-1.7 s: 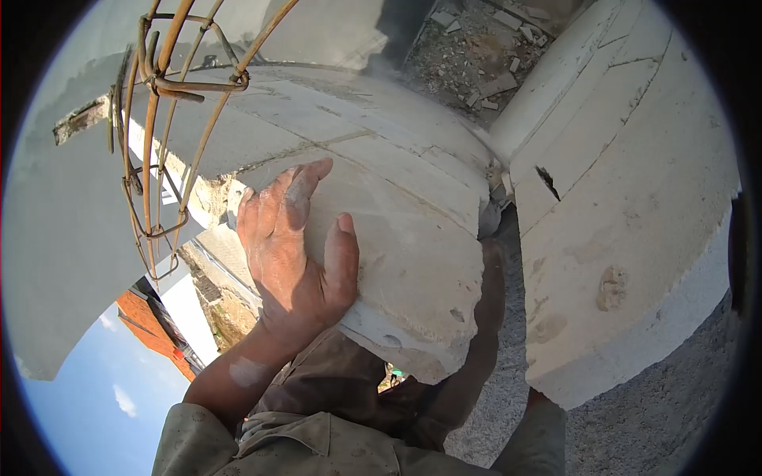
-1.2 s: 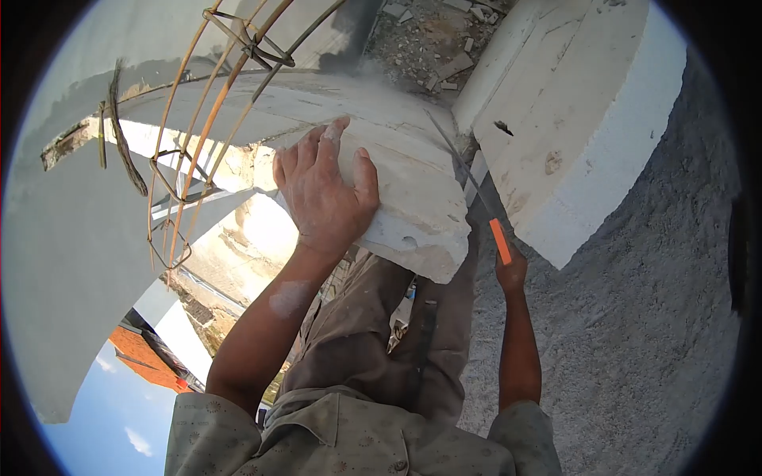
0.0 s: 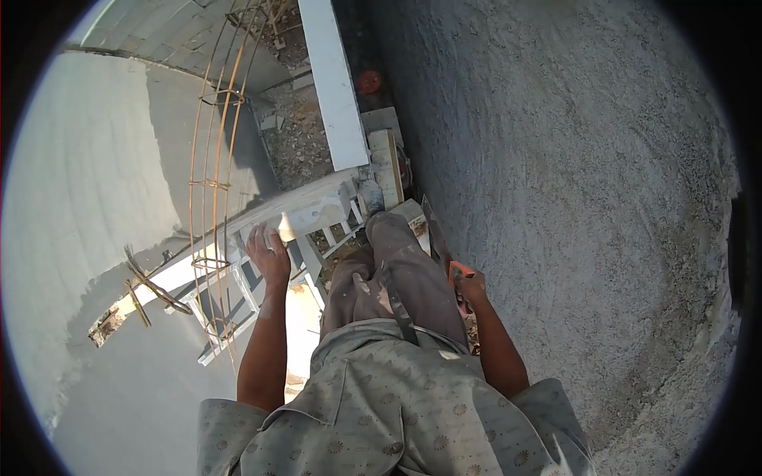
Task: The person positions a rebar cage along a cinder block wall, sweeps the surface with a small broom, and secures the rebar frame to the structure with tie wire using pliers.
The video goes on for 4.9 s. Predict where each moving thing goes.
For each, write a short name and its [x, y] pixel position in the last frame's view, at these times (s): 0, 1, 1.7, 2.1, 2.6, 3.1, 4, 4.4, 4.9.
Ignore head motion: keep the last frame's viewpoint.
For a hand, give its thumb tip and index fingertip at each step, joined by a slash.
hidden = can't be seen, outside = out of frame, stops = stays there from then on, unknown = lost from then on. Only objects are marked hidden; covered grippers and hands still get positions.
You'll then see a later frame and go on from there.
hand saw with orange handle: [443, 250] [381, 89] [332, 44] [314, 15] [314, 33] stops
rusty rebar cage: [211, 184] [211, 184] [215, 101] [168, 116] [158, 173] [124, 189] [262, 248] [283, 359] [383, 97]
left hand: [272, 233]/[264, 224] [301, 306]/[306, 303] [221, 213]/[181, 202] [159, 238]/[142, 218] [148, 258]/[120, 234] [95, 347]/[36, 279] unknown
right hand: [457, 278]/[458, 270] [377, 171]/[385, 124] [320, 122]/[318, 90] [304, 74]/[297, 46] [209, 22]/[252, 17] [288, 40]/[280, 43] [360, 225]/[350, 247] [275, 356]/[231, 201] unknown

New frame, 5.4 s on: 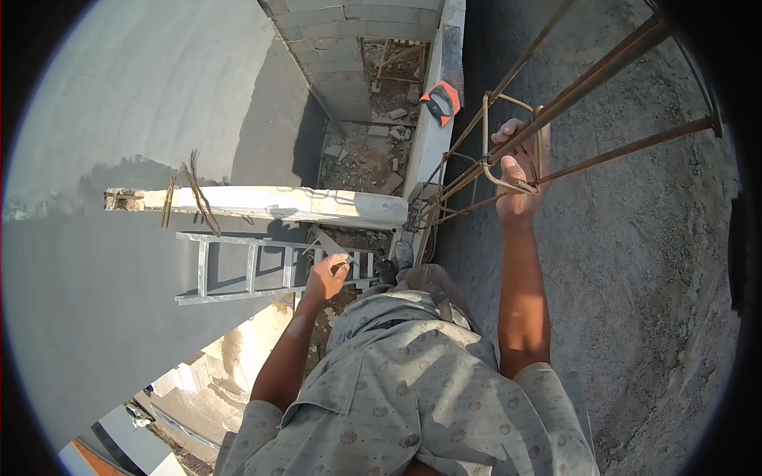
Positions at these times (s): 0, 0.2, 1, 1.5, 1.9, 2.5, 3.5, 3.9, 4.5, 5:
rusty rebar cage: [514, 143] [503, 156] [512, 135] [492, 131] [495, 133] [504, 138] [492, 144] [506, 139] [500, 141] [510, 132]
left hand: [346, 266]/[345, 256] [368, 254]/[367, 244] [430, 204]/[428, 197] [379, 233]/[376, 226] [333, 274]/[333, 272] [345, 228]/[337, 215] [354, 209]/[335, 187] [296, 286]/[296, 285] [328, 310]/[331, 309] [331, 302]/[335, 302]
right hand: [509, 153]/[534, 109] [497, 169]/[530, 120] [494, 147]/[524, 105] [498, 143]/[528, 106] [497, 148]/[525, 108] [490, 149]/[522, 110] [480, 152]/[487, 114] [486, 151]/[491, 119] [484, 171]/[511, 125] [494, 179]/[517, 126]

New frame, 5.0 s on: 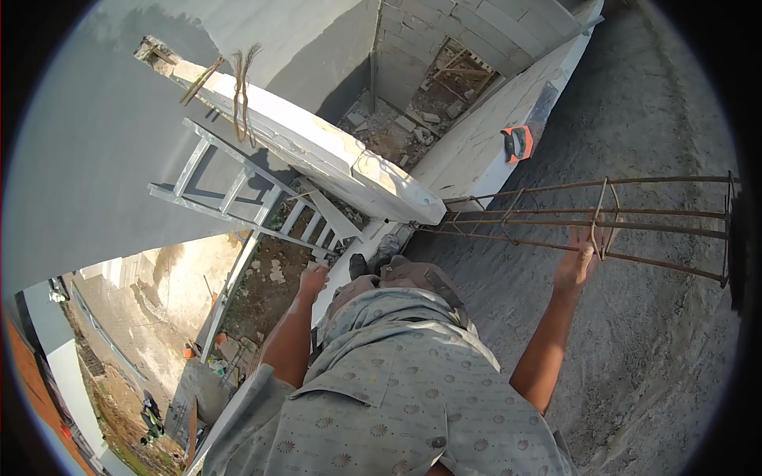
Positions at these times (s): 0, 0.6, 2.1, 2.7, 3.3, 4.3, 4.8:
rusty rebar cage: [601, 219] [540, 223] stops
bundle of tie wire: [240, 98] [240, 98] [240, 98] [240, 98] [240, 93] [202, 80] [196, 100]
left hand: [325, 265]/[328, 266] [320, 267]/[322, 269] [338, 321]/[349, 317] [307, 340]/[307, 339] [240, 106]/[226, 104] [199, 97]/[191, 91] [208, 106]/[208, 111]
right hand: [587, 248]/[607, 217] [588, 263]/[584, 235] [423, 256]/[417, 245] [314, 152]/[312, 125] [305, 141]/[298, 112] stops

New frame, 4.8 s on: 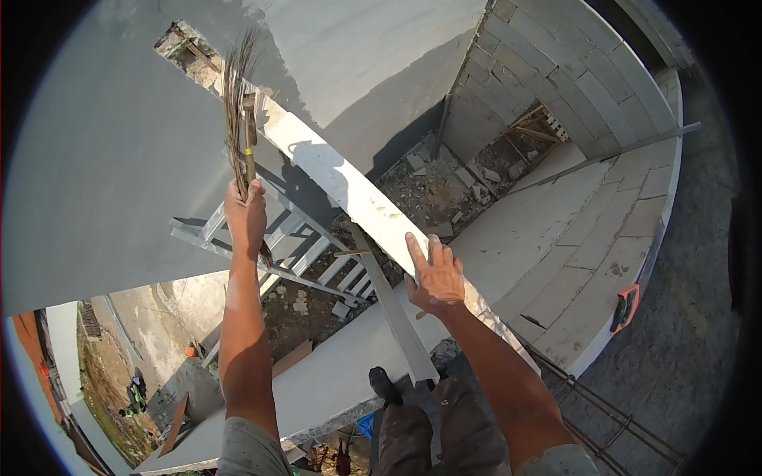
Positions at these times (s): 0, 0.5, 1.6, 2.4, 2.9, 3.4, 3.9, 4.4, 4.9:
bundle of tie wire: [238, 155] [303, 388] [505, 427] [526, 337] [539, 341] [537, 345] [548, 345] [534, 338] [550, 292]
long-handled pliers: [250, 143] [326, 420] [471, 471] [515, 392] hidden hidden hidden hidden hidden
left hand: [258, 180]/[257, 187] [331, 429]/[336, 426] outside/[415, 473] [344, 421]/[346, 418] [328, 412]/[325, 421] [340, 394]/[338, 397] [344, 398]/[342, 399] [337, 388]/[334, 387] [328, 378]/[324, 375]
right hand: [413, 278]/[413, 234] [403, 284]/[416, 239] [475, 447]/[481, 440] [511, 356]/[535, 338] [519, 357]/[533, 342] [509, 362]/[530, 347] [522, 346]/[536, 334] [511, 359]/[532, 349] [521, 320]/[536, 308]

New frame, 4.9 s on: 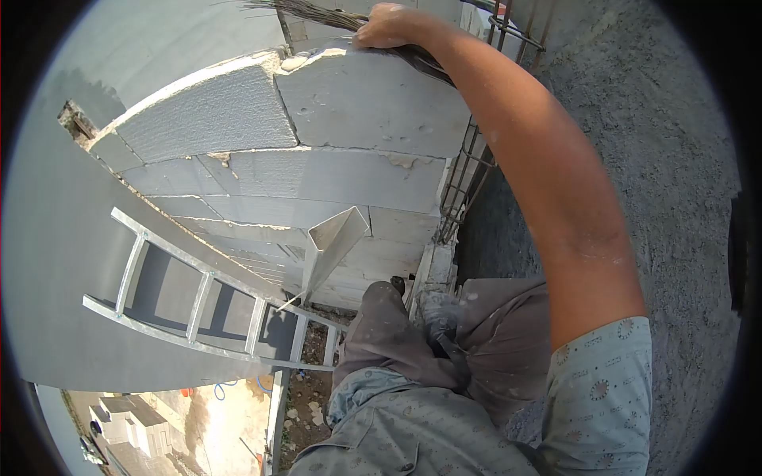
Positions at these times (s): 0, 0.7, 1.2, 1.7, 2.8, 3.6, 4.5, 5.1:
bundle of tie wire: [375, 30] [409, 52] [378, 37] [385, 40] hidden [705, 387] [694, 387] [695, 384]
left hand: [301, 424]/[300, 428] [302, 413]/[300, 416] [305, 404]/[303, 407] [305, 398]/[304, 401] [461, 288]/[459, 283] [459, 317]/[455, 313] [459, 319]/[447, 308] [444, 284]/[439, 278]

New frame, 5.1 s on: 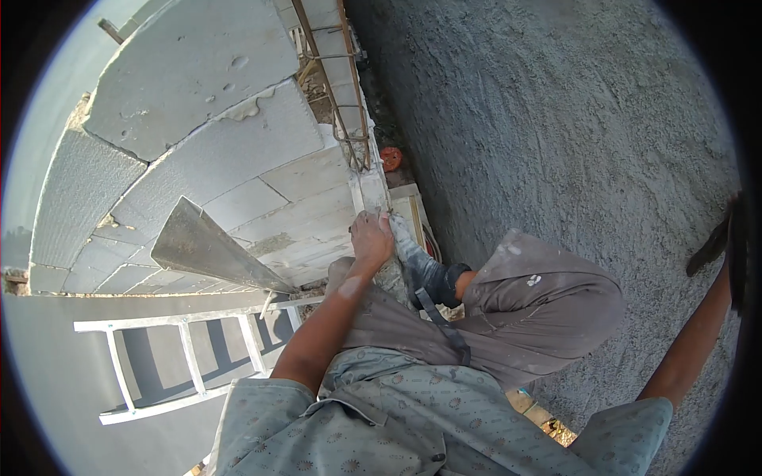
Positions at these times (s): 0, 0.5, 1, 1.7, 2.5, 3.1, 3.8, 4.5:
bundle of tie wire: [726, 232] hidden [726, 186] [414, 215] [376, 219] [370, 197] [389, 195] [303, 93]
long-handled pliers: hidden hidden hidden [397, 251] [402, 241] [385, 241] [386, 264] hidden
left hand: [385, 215]/[378, 210] [413, 254]/[388, 224] [404, 255]/[388, 227] [393, 237]/[402, 251] [354, 238]/[349, 240] [346, 224]/[347, 229] [365, 235]/[369, 233] [341, 174]/[342, 151]

